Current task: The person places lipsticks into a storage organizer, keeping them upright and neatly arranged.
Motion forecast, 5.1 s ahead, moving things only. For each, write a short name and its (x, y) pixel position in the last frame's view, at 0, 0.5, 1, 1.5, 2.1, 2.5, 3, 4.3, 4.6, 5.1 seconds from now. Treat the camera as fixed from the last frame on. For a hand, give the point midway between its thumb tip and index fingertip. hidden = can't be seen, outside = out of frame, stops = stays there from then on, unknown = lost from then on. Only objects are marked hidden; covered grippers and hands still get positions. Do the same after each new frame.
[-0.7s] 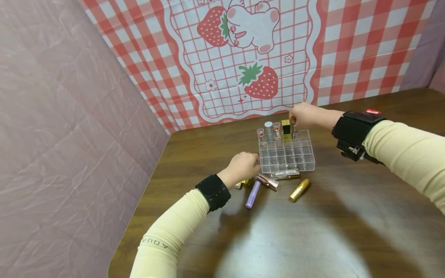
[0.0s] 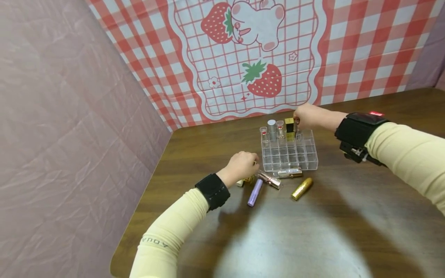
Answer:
slim cream lipstick tube: (241, 183) (241, 183) (241, 183) (248, 176) (250, 164) (267, 159) (288, 157) (290, 153) (290, 154) (303, 148)
left hand: (261, 162) (245, 167) (242, 178) (242, 179) (241, 169) (255, 160) (273, 154) (280, 154) (281, 155) (276, 156)

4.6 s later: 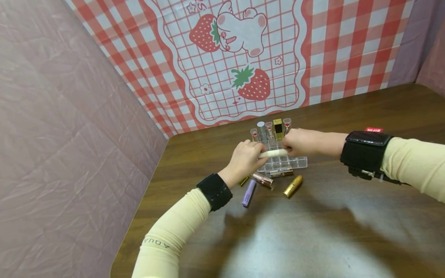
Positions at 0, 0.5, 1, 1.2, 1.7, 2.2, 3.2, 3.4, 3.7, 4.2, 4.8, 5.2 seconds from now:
slim cream lipstick tube: (274, 153) (286, 146) (303, 128) (303, 126) (296, 123) (294, 128) (295, 125) stops
square gold and black lipstick: (244, 181) (244, 181) (244, 181) (244, 181) (244, 181) (244, 181) (244, 181) (244, 173) (244, 173) (245, 172) (243, 162) (252, 153)
left hand: (269, 155) (265, 156) (260, 159) (257, 159) (256, 160) (255, 160) (244, 168) (241, 175) (242, 180) (242, 180) (238, 169) (245, 159)
right hand: (293, 153) (306, 141) (313, 122) (311, 117) (300, 113) (299, 121) (303, 118) (307, 117) (307, 119) (306, 122) (306, 123) (308, 126)

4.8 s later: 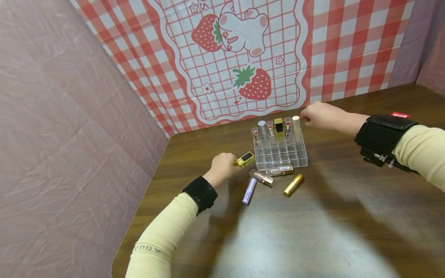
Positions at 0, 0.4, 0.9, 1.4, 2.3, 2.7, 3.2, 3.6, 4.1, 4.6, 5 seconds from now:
square gold and black lipstick: (244, 160) (254, 151) (273, 146) (285, 144) (286, 143) (284, 144) (282, 143) (264, 137) (254, 137) stops
left hand: (239, 168) (246, 157) (263, 152) (274, 151) (276, 153) (274, 156) (265, 160) (255, 164) (249, 165) stops
right hand: (307, 122) (309, 125) (300, 135) (296, 142) (295, 144) (294, 143) (284, 140) (266, 135) (256, 135) stops

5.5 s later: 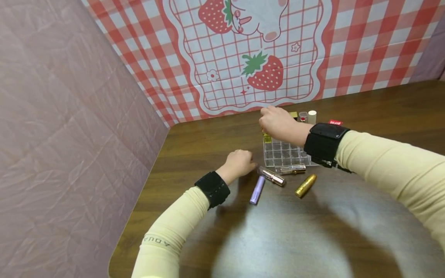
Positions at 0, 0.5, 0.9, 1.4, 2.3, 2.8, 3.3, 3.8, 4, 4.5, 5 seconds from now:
square gold and black lipstick: (266, 135) (268, 134) (269, 135) (270, 136) (297, 137) stops
rose-gold lipstick with clear cap: (273, 177) (273, 177) (273, 177) (273, 177) (273, 177) (275, 176) (277, 176) (283, 162) (286, 158) (287, 157) (285, 154)
left hand: (256, 164) (257, 165) (257, 165) (259, 166) (269, 172) (271, 175) (273, 177) (277, 165) (280, 161) (280, 158) (283, 153)
right hand: (269, 129) (268, 128) (268, 130) (271, 131) (294, 145) (309, 153) (313, 152) (309, 159) (309, 158) (312, 157) (316, 157)

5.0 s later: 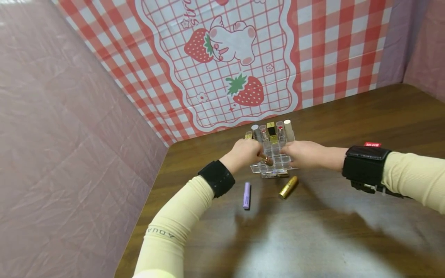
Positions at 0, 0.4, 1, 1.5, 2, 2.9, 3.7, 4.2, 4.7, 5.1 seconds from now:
rose-gold lipstick with clear cap: (266, 159) (263, 152) (258, 141) (257, 139) (257, 141) (258, 142) stops
left hand: (261, 158) (262, 152) (262, 136) stops
right hand: (289, 159) (291, 158) (292, 154) (291, 154) (292, 154) (292, 154) (292, 154) (292, 153) (295, 151) (300, 150)

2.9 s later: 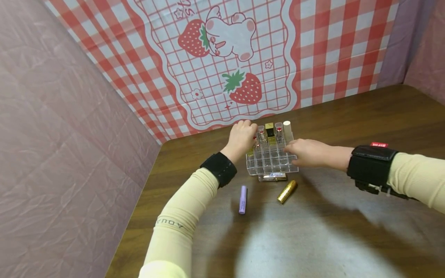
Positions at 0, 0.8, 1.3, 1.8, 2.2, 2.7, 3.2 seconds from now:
right hand: (292, 157) (292, 157) (292, 156) (294, 154) (300, 153) (310, 149) (319, 143)

